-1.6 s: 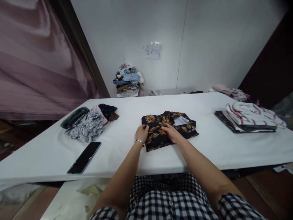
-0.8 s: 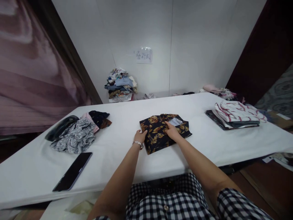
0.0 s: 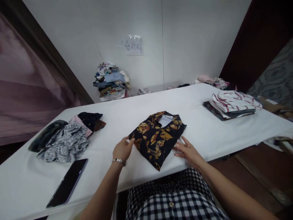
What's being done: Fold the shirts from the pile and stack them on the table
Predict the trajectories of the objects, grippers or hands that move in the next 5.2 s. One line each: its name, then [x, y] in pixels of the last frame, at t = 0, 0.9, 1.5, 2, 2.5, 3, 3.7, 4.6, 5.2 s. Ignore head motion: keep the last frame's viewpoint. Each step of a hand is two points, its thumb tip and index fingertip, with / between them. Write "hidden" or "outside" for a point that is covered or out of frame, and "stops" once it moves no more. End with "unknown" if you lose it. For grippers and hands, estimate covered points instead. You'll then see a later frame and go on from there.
black shirt with gold floral print: [158, 138] [159, 112] [161, 141] stops
left hand: [135, 139]/[132, 138] [146, 105]/[145, 103] [146, 158]/[147, 154] [145, 139]/[141, 136] [145, 146]/[142, 139] [151, 129]/[149, 128] [149, 128]/[148, 126] [160, 144]/[158, 135] [151, 137]/[148, 135]
right hand: [175, 144]/[181, 135] [177, 111]/[184, 97] [187, 155]/[182, 136] [178, 134]/[181, 125] [182, 144]/[182, 133] [174, 129]/[174, 122] [178, 127]/[175, 125] [165, 145]/[165, 134] [174, 136]/[174, 123]

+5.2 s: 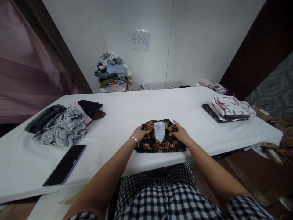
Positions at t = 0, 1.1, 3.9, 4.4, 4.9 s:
black shirt with gold floral print: [160, 137] [148, 120] [233, 102] stops
left hand: [150, 131]/[147, 128] [146, 124]/[143, 119] unknown
right hand: [172, 132]/[173, 120] [155, 118]/[155, 114] [247, 107]/[250, 105] [224, 104]/[230, 103] [225, 103]/[230, 104]

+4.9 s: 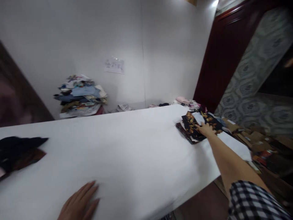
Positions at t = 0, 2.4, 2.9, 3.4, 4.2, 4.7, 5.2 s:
black and white newspaper-print shirt: hidden hidden [103, 169] [101, 171] [60, 204] [85, 185] [99, 167]
right hand: [196, 124]/[201, 123] [132, 165]/[131, 157] [133, 164]/[128, 161] unknown

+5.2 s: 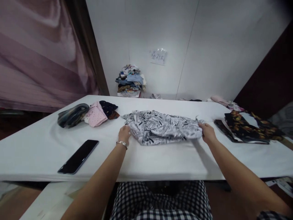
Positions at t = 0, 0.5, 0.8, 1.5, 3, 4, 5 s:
black and white newspaper-print shirt: [160, 128] [161, 130] [157, 132] [158, 136] [158, 133] [158, 127] [158, 127]
left hand: [129, 125]/[130, 123] [147, 134]/[146, 131] [118, 139]/[119, 140] [141, 121]/[140, 120] [147, 118]/[147, 117] [146, 130]/[146, 131] [139, 123]/[137, 126]
right hand: [197, 124]/[200, 124] [196, 134]/[199, 128] [198, 141]/[198, 134] [190, 126]/[191, 125] [205, 127]/[205, 125] [195, 138]/[195, 132] [191, 129]/[188, 129]

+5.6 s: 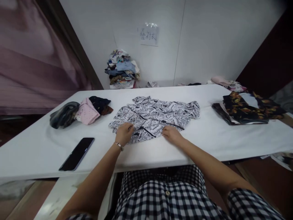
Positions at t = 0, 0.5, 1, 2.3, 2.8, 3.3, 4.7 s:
black and white newspaper-print shirt: [153, 119] [152, 120] [154, 121] [158, 129] [153, 122] [148, 121] [152, 122]
left hand: [133, 127]/[134, 126] [125, 126]/[127, 124] [149, 143]/[150, 134] [123, 155]/[125, 154] [120, 133]/[118, 135] [125, 122]/[122, 123] [118, 136]/[118, 132]
right hand: [163, 135]/[160, 135] [169, 133]/[166, 127] unknown

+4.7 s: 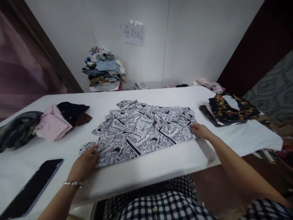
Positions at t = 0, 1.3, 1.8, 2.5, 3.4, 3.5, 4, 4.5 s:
black and white newspaper-print shirt: [140, 131] [150, 128] [155, 128] [147, 130] [143, 132] [143, 132] [139, 133] [137, 132]
left hand: [98, 153]/[97, 147] [173, 97]/[173, 97] [139, 83]/[138, 84] [147, 147]/[141, 140] [95, 153]/[92, 151] [97, 156]/[94, 154] [105, 155]/[101, 145] [114, 156]/[115, 148]
right hand: [193, 130]/[190, 127] [177, 140]/[172, 133] [177, 140]/[172, 131] [179, 137]/[176, 128] [181, 137]/[177, 133] [182, 137]/[178, 133] [194, 137]/[191, 135] [186, 144]/[184, 136]

